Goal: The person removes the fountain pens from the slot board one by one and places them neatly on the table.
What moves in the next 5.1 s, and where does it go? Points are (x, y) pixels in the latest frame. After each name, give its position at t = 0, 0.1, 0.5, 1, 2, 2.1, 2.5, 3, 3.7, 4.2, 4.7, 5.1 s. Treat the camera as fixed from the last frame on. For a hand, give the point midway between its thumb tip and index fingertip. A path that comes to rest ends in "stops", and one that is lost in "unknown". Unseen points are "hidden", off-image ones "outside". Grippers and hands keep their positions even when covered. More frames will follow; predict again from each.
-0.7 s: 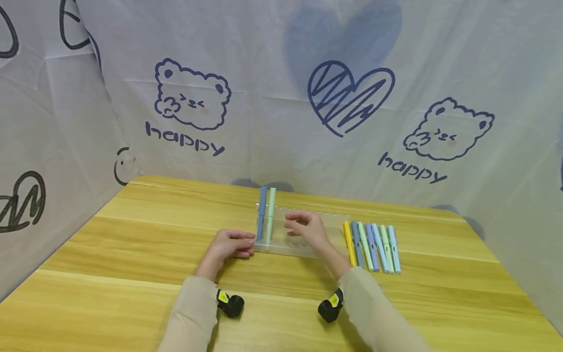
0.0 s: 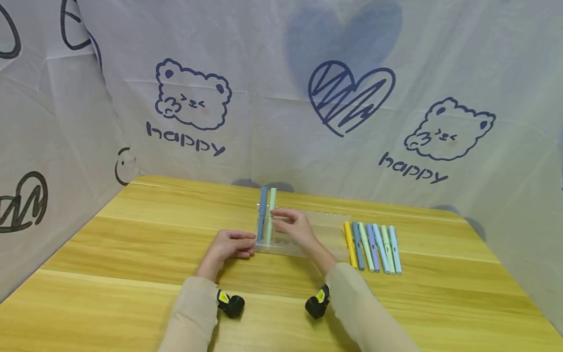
light green fountain pen: (270, 215) (270, 215) (270, 215) (270, 215) (287, 212) (289, 213) (300, 216) (314, 219) (348, 226) (375, 231) (398, 236) (406, 237)
right hand: (271, 215) (269, 214) (268, 215) (267, 215) (281, 210) (284, 210) (295, 213) (308, 216) (340, 221) (366, 226) (387, 228) (396, 228)

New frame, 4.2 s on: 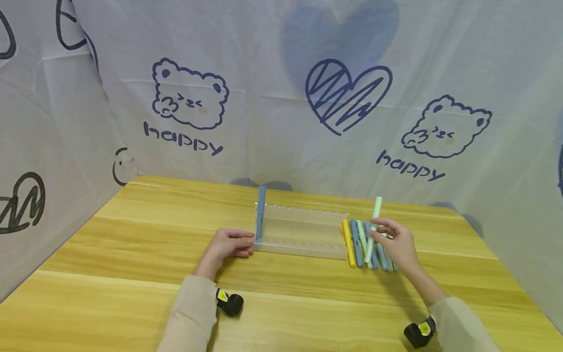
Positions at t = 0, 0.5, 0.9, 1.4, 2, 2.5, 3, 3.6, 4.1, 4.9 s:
light green fountain pen: (373, 229) (396, 234) (405, 235) (403, 244) stops
right hand: (364, 224) (385, 226) (394, 226) (393, 234) (393, 238) (391, 240) (391, 238) (386, 227) (371, 224) (338, 221)

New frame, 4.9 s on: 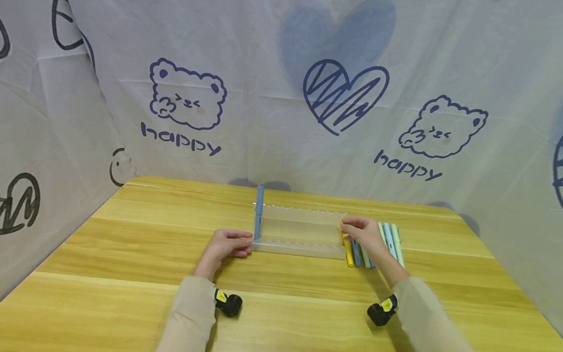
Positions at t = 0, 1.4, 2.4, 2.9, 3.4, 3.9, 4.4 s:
blue fountain pen: (259, 213) (259, 213) (259, 213) (258, 213) (258, 214) (264, 209) (275, 207)
right hand: (336, 221) (274, 217) (260, 219) (259, 220) (256, 219) (259, 213) (270, 210)

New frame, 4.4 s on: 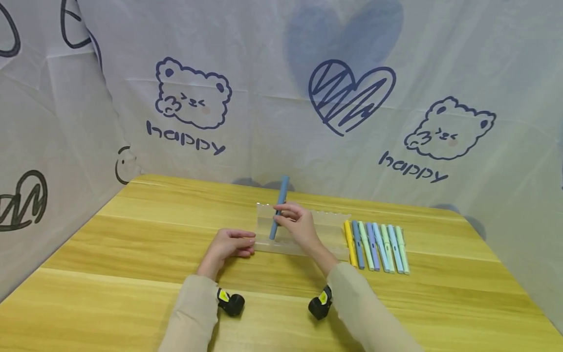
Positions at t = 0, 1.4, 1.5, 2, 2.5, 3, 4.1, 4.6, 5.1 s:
blue fountain pen: (279, 207) (330, 214) (334, 214) (351, 220) (371, 227) (390, 232) (411, 246) (410, 249) (410, 250)
right hand: (273, 211) (323, 214) (326, 214) (343, 219) (362, 224) (379, 227) (401, 240) stops

